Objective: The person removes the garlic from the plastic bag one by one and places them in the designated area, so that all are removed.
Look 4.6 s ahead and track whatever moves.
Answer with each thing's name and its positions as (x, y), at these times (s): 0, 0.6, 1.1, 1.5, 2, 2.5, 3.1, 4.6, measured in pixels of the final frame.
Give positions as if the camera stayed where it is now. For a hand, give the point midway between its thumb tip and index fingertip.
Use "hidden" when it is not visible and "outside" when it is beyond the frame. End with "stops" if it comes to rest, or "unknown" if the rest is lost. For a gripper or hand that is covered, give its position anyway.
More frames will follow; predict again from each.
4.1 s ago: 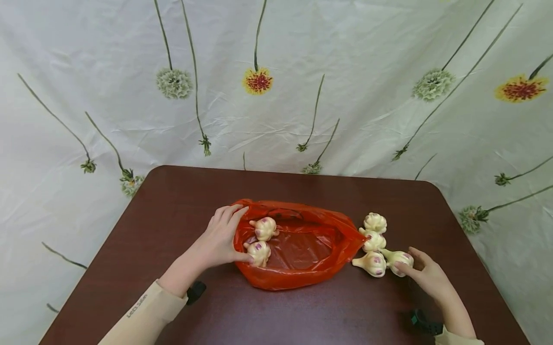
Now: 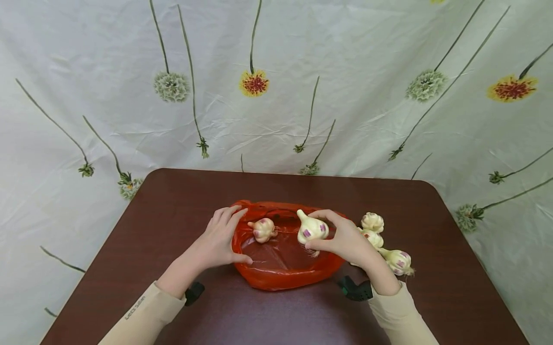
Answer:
white garlic bulb with purple streaks: (312, 229) (387, 211) (398, 231) (393, 238) stops
right hand: (297, 230) (372, 209) (387, 227) (382, 235) (384, 232) (386, 207) (313, 200) (247, 229)

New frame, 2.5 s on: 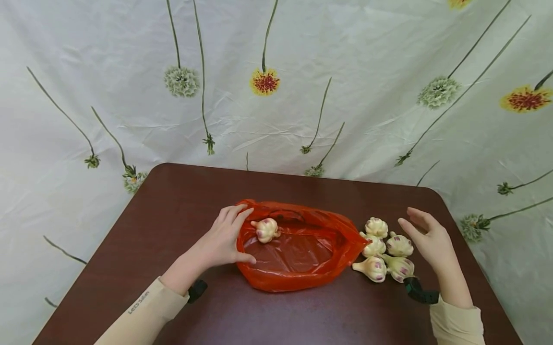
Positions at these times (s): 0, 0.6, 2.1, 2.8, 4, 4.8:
white garlic bulb with purple streaks: (266, 229) (266, 229) (265, 231) (266, 232) (323, 211) (388, 245)
right hand: (392, 213) (320, 203) (250, 228) (252, 232) (309, 211) (373, 240)

